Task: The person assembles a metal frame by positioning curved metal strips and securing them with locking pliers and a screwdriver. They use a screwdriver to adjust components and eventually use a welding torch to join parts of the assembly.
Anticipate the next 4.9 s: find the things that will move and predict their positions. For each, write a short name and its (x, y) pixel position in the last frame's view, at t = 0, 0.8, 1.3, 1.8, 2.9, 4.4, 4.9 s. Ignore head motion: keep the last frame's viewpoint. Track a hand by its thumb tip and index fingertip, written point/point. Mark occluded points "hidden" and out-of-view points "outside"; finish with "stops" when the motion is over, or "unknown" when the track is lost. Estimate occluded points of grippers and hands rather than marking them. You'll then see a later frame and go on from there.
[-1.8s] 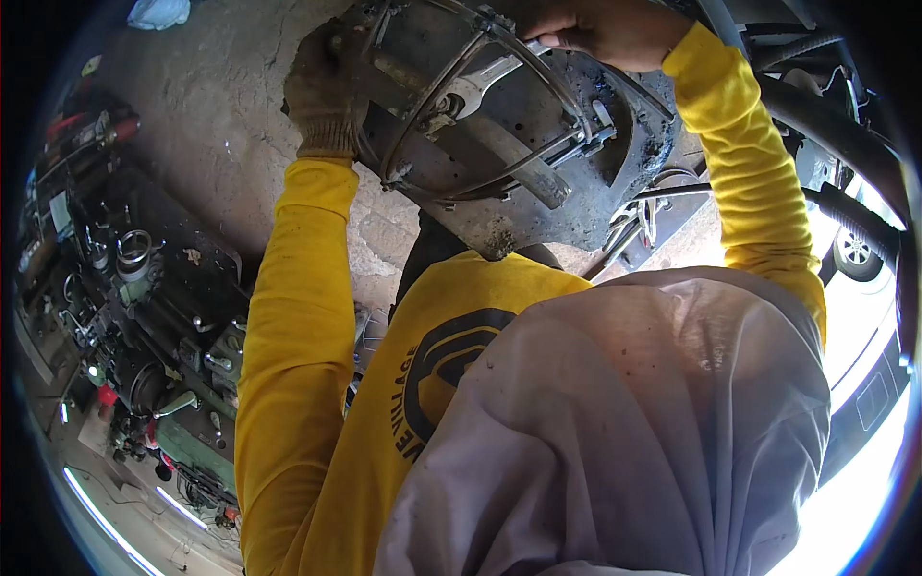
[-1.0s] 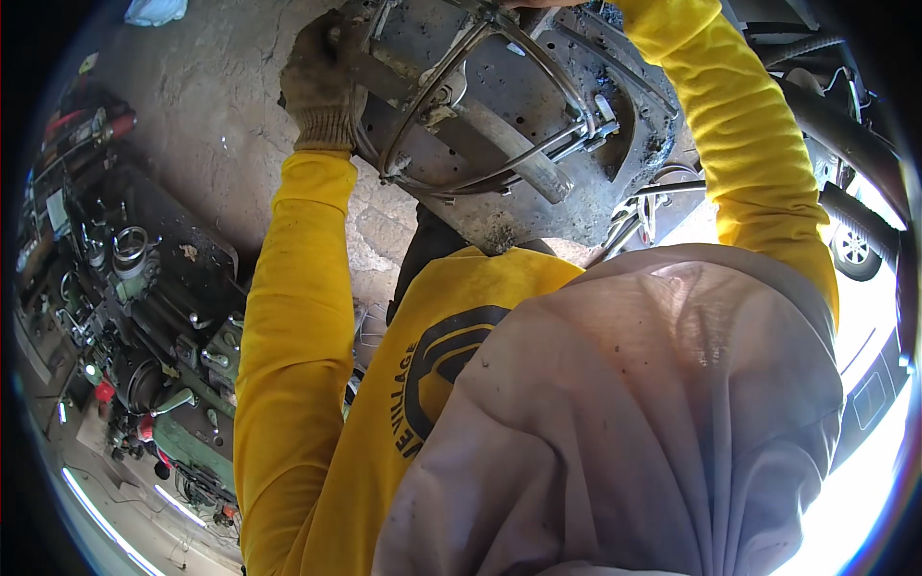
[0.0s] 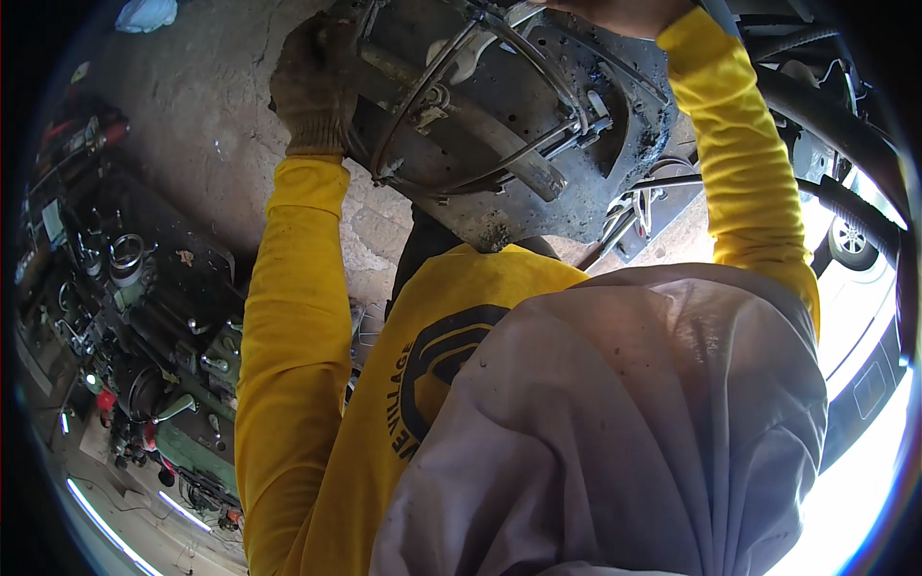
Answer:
silver open-end wrench: (510, 20) (505, 74) (505, 26) (484, 34) (494, 30) (481, 33) (491, 26)
left hand: (334, 23)/(320, 20) (348, 36)/(322, 20) (342, 20)/(318, 18) (342, 24)/(323, 18) (337, 23)/(319, 21) (338, 36)/(329, 21) (283, 48)/(291, 27)
right hand: outside (557, 71)/(544, 57) (537, 3)/outside (502, 4)/outside (537, 6)/outside outside outside

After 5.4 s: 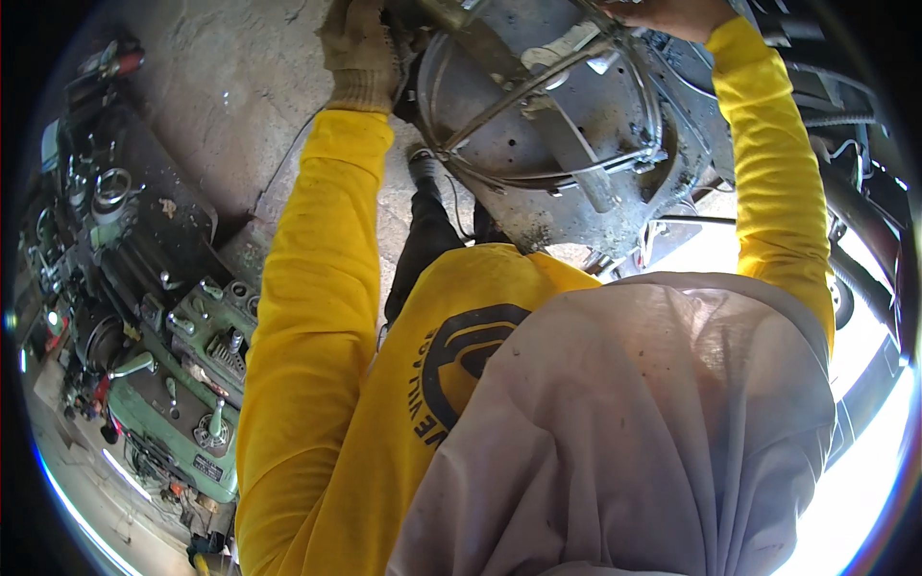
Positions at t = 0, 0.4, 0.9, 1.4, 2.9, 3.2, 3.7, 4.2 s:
silver open-end wrench: (583, 35) (547, 45) (620, 83) (575, 46) (611, 54) (585, 53) (565, 33) (589, 64)
right hand: (606, 10)/(610, 2) (573, 2)/outside (651, 84)/(648, 77) (613, 13)/(623, 13) (647, 38)/(663, 43) (615, 16)/(627, 11) outside (620, 52)/(622, 41)

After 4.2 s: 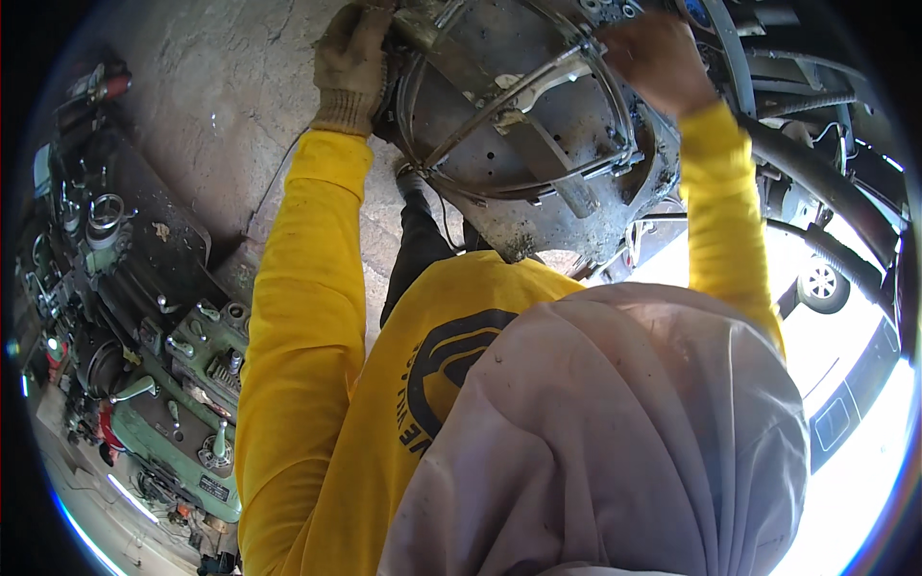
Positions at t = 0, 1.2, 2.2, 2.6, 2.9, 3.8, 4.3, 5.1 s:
silver open-end wrench: (565, 72) (533, 38) (593, 53) (606, 64) stops
steel locking pliers: hidden hidden hidden hidden hidden (827, 211) (789, 251) (701, 322)
loose knit work glove: hidden hidden hidden hidden hidden (318, 181) (328, 242) (332, 278)
left hand: (379, 10)/(385, 1) (377, 2)/outside (379, 7)/outside outside (392, 4)/outside (281, 112)/(281, 99) (315, 185)/(310, 175) (357, 224)/(360, 213)
right hand: (597, 56)/(599, 45) outside (617, 60)/(622, 54) (694, 126)/(700, 107) (631, 228)/(640, 221) (828, 230)/(825, 231) (826, 167)/(828, 174) (708, 315)/(713, 282)

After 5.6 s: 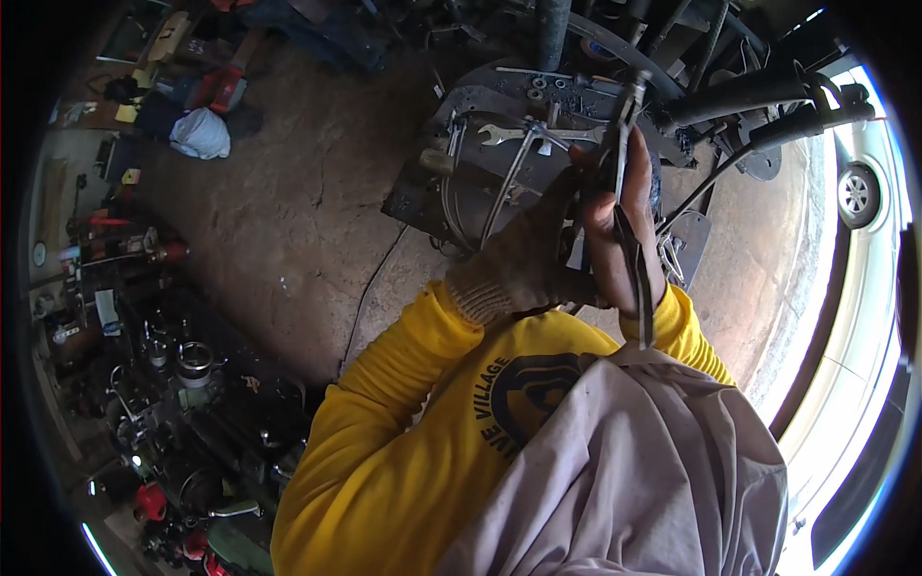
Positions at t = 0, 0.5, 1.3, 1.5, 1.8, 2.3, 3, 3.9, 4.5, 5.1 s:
steel locking pliers: (612, 180) (589, 59) (560, 95) (556, 91) (555, 90) (538, 103) (560, 116) (557, 123) (555, 127) (559, 116)
loose knit work glove: (440, 308) (450, 210) (422, 184) (423, 183) (467, 148) (463, 153) (366, 207) (520, 131) hidden hidden
left hand: (606, 298)/(599, 169) (524, 162)/(548, 108) (475, 127)/(478, 106) (489, 111)/(493, 94) (547, 103)/(550, 95) (541, 108)/(546, 100) (404, 173)/(415, 157) (555, 88)/(556, 80) (559, 84)/(556, 76) (563, 74)/(556, 66)
right hand: (571, 209)/(631, 126) (592, 45)/outside (552, 23)/(573, 40) (544, 24)/(558, 54) (551, 8)/(558, 35) outside/(548, 29) (554, 40)/(559, 31) (565, 46)/(557, 27) (558, 38)/(561, 27) (547, 46)/(559, 33)

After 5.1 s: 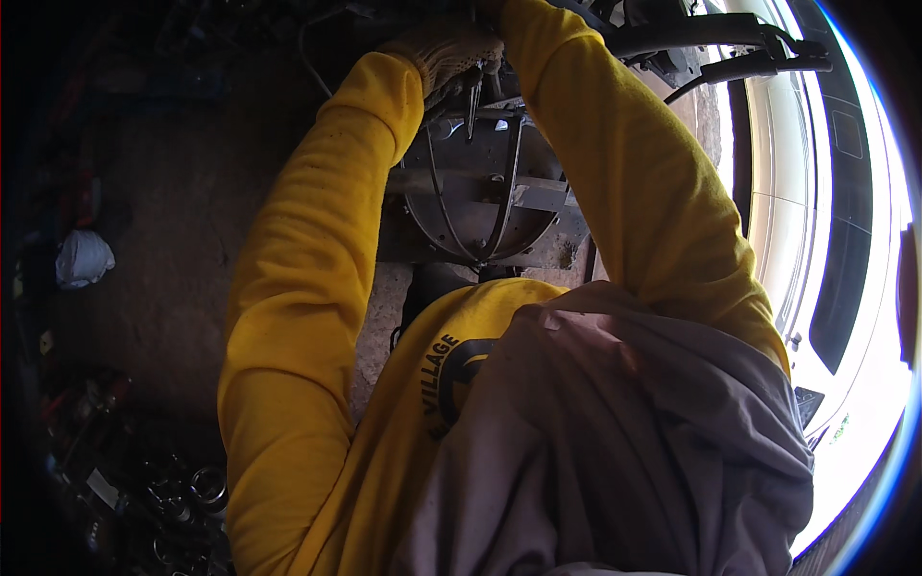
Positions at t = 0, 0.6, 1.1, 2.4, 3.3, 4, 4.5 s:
steel locking pliers: (474, 75) (475, 80) (472, 95) (481, 87) (463, 66) (475, 68) (479, 76)
loose knit work glove: hidden (442, 106) (433, 117) hidden (390, 117) (404, 105) (398, 107)
left hand: (474, 29)/(458, 22) (480, 47)/(465, 44) (479, 52)/(461, 53) (496, 46)/(480, 42) (450, 38)/(444, 33) (426, 83)/(420, 59) (361, 113)/(340, 78)
right hand: (442, 2)/outside outside outside (458, 5)/outside (653, 133)/(620, 120) outside/(492, 2) (654, 77)/(634, 55)

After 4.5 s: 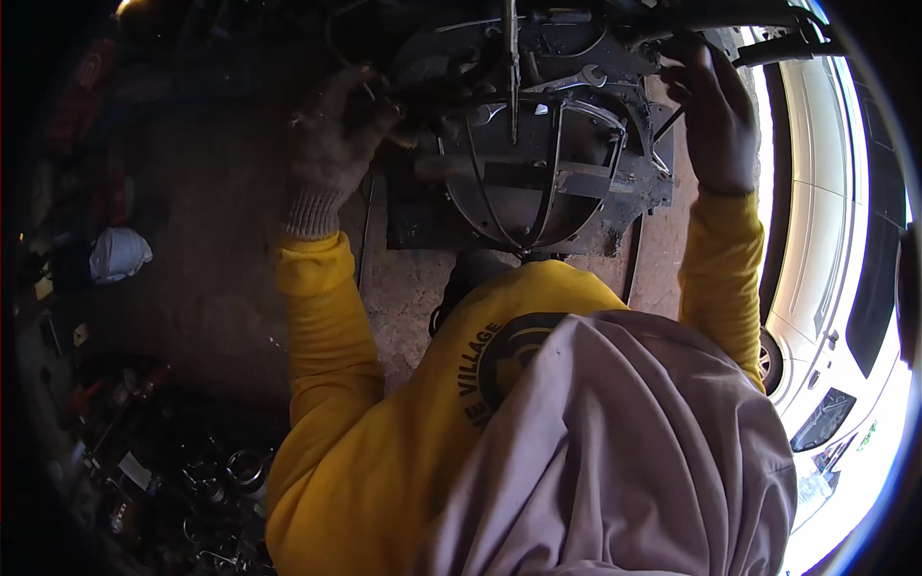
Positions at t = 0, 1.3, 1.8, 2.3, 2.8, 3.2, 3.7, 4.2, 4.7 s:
steel locking pliers: hidden hidden hidden hidden hidden (765, 90) (702, 192) (699, 130) (600, 89)
loose knit work glove: (432, 94) (452, 47) (452, 47) (452, 47) (452, 47) (452, 47) (452, 47) (452, 47) hidden
left hand: (395, 101)/(370, 67) (391, 81)/(400, 60) (489, 133)/(453, 97) (504, 223)/(524, 201) (480, 279)/(473, 264) (535, 254)/(523, 234) (745, 244)/(707, 143) (652, 138)/(670, 107) (637, 56)/(657, 18)
right hand: (692, 56)/(669, 34) (675, 222)/(675, 208) (730, 150)/(720, 138) outside outside (760, 93)/(755, 92) (655, 223)/(663, 208) (715, 198)/(750, 65) (682, 13)/outside

